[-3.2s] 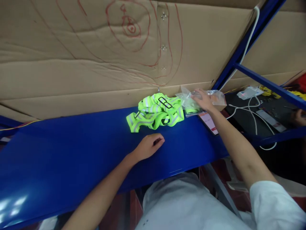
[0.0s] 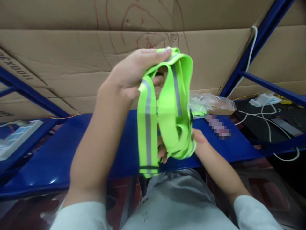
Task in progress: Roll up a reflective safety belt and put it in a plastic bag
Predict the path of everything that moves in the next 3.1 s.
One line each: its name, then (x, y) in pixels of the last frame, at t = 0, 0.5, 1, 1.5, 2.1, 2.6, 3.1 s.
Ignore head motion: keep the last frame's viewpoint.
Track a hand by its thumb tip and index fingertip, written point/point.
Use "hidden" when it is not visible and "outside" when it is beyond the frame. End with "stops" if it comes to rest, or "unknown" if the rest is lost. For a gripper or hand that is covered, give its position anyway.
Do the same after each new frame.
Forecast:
neon green reflective safety belt with black buckle: (167, 109) (167, 111) (146, 128) (142, 142) (140, 146) stops
left hand: (173, 52)/(177, 66) (155, 16)/(171, 23) (84, 68)/(90, 77) (119, 144)/(113, 142) (108, 154)/(105, 149) (104, 149)/(102, 149) (104, 149)/(102, 150)

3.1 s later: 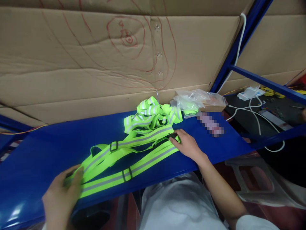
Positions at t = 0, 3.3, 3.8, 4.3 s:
right hand: (171, 138)/(172, 134) (179, 116)/(183, 116) (183, 128)/(183, 124) (181, 137)/(179, 131)

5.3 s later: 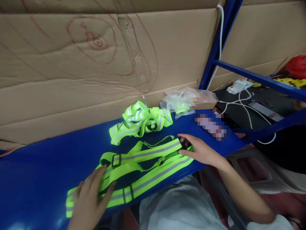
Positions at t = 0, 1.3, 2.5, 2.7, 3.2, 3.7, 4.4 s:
neon green reflective safety belt with black buckle: (131, 171) (141, 161) (143, 166) stops
right hand: (180, 152)/(177, 137) (196, 137)/(196, 133) (196, 150)/(190, 138) (193, 153)/(187, 138) (191, 155)/(184, 145) (189, 156)/(184, 149) (187, 155)/(183, 153)

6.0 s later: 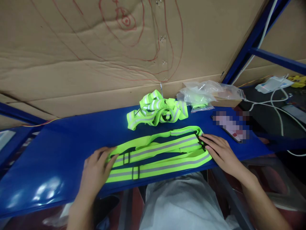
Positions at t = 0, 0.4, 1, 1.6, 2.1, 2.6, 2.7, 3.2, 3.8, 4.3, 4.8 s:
neon green reflective safety belt with black buckle: (151, 155) (147, 156) (145, 157) (148, 156) (158, 152) (180, 167) hidden (169, 138) (175, 105) (170, 123) (181, 140)
left hand: (116, 156)/(115, 149) (123, 160)/(124, 153) (193, 149)/(187, 155) (184, 147)/(186, 145) (187, 161)/(174, 122) unknown
right hand: (207, 148)/(200, 138) (208, 146)/(206, 134) (213, 142)/(206, 135) (213, 148)/(206, 142) (206, 167)/(198, 163) unknown

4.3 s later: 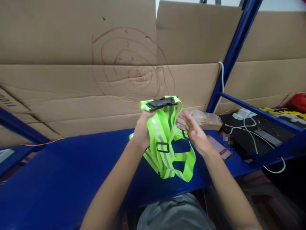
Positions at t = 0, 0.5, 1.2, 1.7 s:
neon green reflective safety belt with black buckle: (165, 137) (172, 149) (174, 150) (176, 153)
left hand: (157, 109)/(164, 106) (167, 131)/(167, 115) (180, 135)/(178, 117) (180, 136)/(183, 125)
right hand: (188, 133)/(181, 113) (181, 127)/(181, 109) (183, 137)/(186, 112) (184, 141)/(188, 114)

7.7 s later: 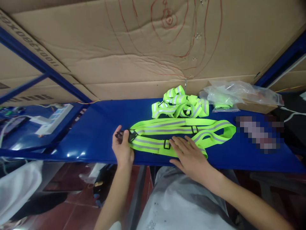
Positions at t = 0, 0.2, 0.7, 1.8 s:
neon green reflective safety belt with black buckle: (176, 135) (175, 136) (178, 132) (182, 130)
left hand: (126, 130)/(119, 126) (126, 133)/(119, 129) (125, 127)/(128, 124) (129, 124)/(132, 122)
right hand: (170, 159)/(167, 142) (173, 157)/(168, 146) (159, 146)/(159, 145) (172, 141)/(170, 134)

